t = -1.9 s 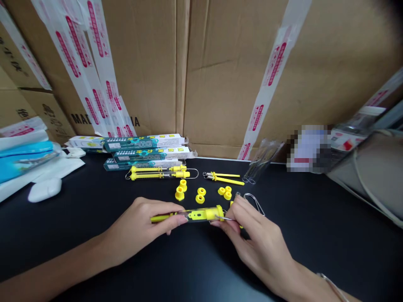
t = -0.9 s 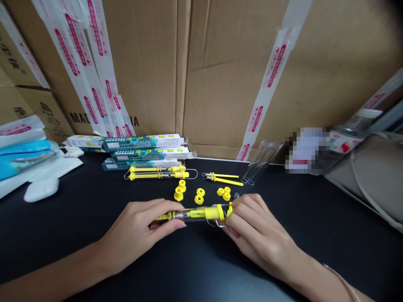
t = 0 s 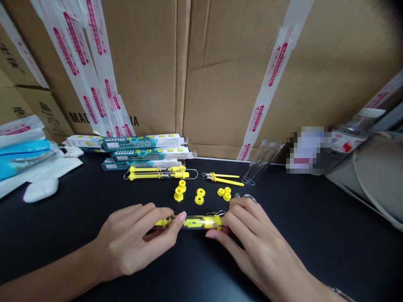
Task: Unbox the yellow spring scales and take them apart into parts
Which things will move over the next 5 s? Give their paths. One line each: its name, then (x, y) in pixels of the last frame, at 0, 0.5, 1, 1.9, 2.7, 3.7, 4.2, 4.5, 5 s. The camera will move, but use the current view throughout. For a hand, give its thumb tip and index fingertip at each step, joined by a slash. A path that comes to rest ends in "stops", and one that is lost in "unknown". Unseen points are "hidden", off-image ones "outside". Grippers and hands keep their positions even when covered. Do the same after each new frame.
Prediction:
spring scale with clear tube: (189, 222) (190, 227) (191, 230) (189, 228) (173, 201) (181, 214) (182, 216) stops
yellow end cap: (213, 222) (216, 228) (217, 232) (215, 228) (196, 198) (207, 214) (208, 217) stops
U-shaped metal handle: (222, 231) (225, 235) (228, 241) (227, 233) (254, 215) hidden hidden hidden hidden
left hand: (174, 216)/(174, 220) (175, 218)/(176, 227) (162, 230)/(179, 230) (163, 226)/(180, 223) (161, 211)/(166, 201) (163, 216)/(169, 209) (164, 219)/(169, 212) stops
right hand: (213, 229)/(224, 240) (213, 232)/(245, 257) (210, 237)/(255, 261) (212, 231)/(251, 250) (232, 211)/(279, 236) (247, 260)/(254, 278) unknown

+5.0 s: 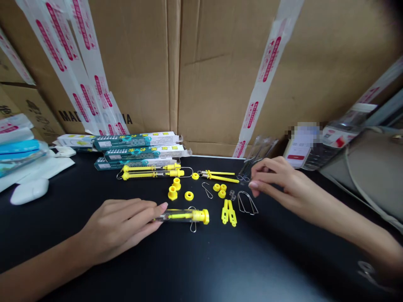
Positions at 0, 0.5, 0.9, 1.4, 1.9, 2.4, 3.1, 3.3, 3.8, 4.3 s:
U-shaped metal handle: hidden (252, 204) (255, 206) (253, 206) (254, 193) (247, 192) (255, 205) hidden hidden hidden
right hand: (251, 183)/(257, 196) (247, 191)/(251, 203) (249, 189)/(253, 199) (247, 205)/(254, 203) (250, 200)/(256, 198) (241, 177)/(233, 183) (236, 181)/(232, 179) (238, 174)/(234, 184) (251, 166)/(262, 199) (246, 175)/(276, 203)

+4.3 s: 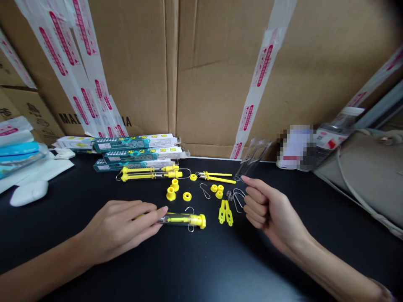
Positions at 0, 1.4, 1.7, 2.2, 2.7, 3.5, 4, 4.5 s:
U-shaped metal handle: hidden (260, 213) (260, 212) (260, 212) (263, 215) (256, 213) (252, 212) (252, 205)
pair of U-shaped metal handles: (239, 200) (239, 200) (241, 203) (239, 203) (237, 200) (238, 201) (244, 210) (245, 204)
right hand: (242, 176)/(270, 202) (254, 205)/(236, 184) (265, 208)/(233, 188) (247, 197)/(232, 191) (261, 205)/(256, 206) (237, 193)/(238, 189) (252, 200)/(242, 200) (240, 189)/(235, 191)

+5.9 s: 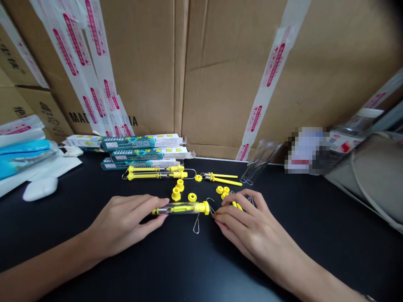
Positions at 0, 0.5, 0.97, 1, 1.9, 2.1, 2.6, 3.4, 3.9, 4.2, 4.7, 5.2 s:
spring scale with clear tube: (178, 208) (178, 208) (177, 208) (178, 208) (174, 200) (174, 200) (175, 202) (175, 203) (176, 204) (180, 215) stops
yellow end cap: (202, 207) (201, 207) (201, 207) (201, 207) (198, 197) (198, 198) (198, 199) (198, 201) (199, 202) (205, 217) (216, 216) (219, 214)
metal wire hook: (212, 206) (209, 204) (212, 206) (212, 206) (196, 212) (197, 212) (201, 211) (202, 221) (201, 215) (203, 220) (207, 229) (207, 229)
metal wire hook: (196, 224) (196, 224) (196, 224) (196, 224) (196, 224) (196, 224) (197, 223) (195, 224) (197, 230) (202, 231) stops
right hand: (218, 217)/(215, 220) (214, 217)/(210, 214) (224, 212)/(212, 202) (224, 212)/(213, 201) (213, 228)/(201, 220) (211, 227)/(200, 219) (212, 216)/(201, 214) (206, 237)/(196, 225) (205, 240)/(195, 234) (209, 227)/(212, 207) (215, 219)/(209, 213) (216, 216)/(213, 212)

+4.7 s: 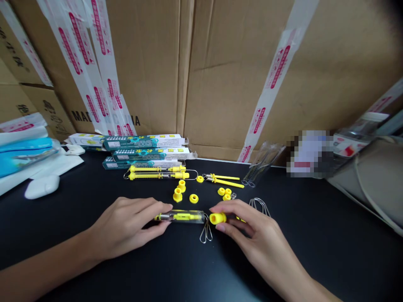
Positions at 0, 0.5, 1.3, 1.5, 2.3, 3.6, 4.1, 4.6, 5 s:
yellow end cap: (218, 218) (221, 216) (230, 203) (239, 207) hidden (264, 200) (261, 199) (269, 192) (255, 189)
small metal spring: hidden hidden (225, 237) (225, 237) (225, 237) (241, 199) stops
right hand: (217, 221)/(211, 215) (218, 218)/(216, 214) (229, 205)/(223, 203) (232, 207)/(230, 212) (225, 252)/(228, 236) (246, 198)/(242, 198) (241, 195)/(242, 200) (258, 191)/(253, 177) (249, 191)/(251, 168)

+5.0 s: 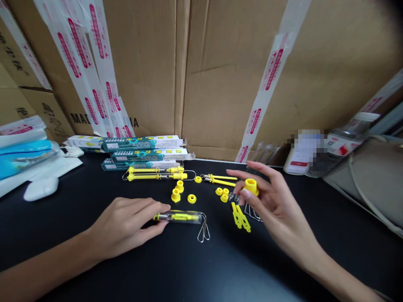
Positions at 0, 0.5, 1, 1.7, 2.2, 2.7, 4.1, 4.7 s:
yellow end cap: (251, 188) (231, 196) (209, 204) (200, 196) (192, 190) stops
left hand: (162, 214)/(169, 210) (163, 215)/(168, 211) (164, 216)/(169, 210) (164, 216)/(169, 210) (164, 216)/(169, 210) (166, 221)/(175, 210) (173, 226)/(167, 225) (171, 219)/(163, 224)
right hand: (244, 189)/(247, 168) (228, 196)/(223, 189) (217, 210)/(206, 196) (214, 216)/(201, 195) (207, 218)/(195, 194) (201, 224)/(196, 215) (206, 224)/(204, 221) (242, 187)/(237, 176)

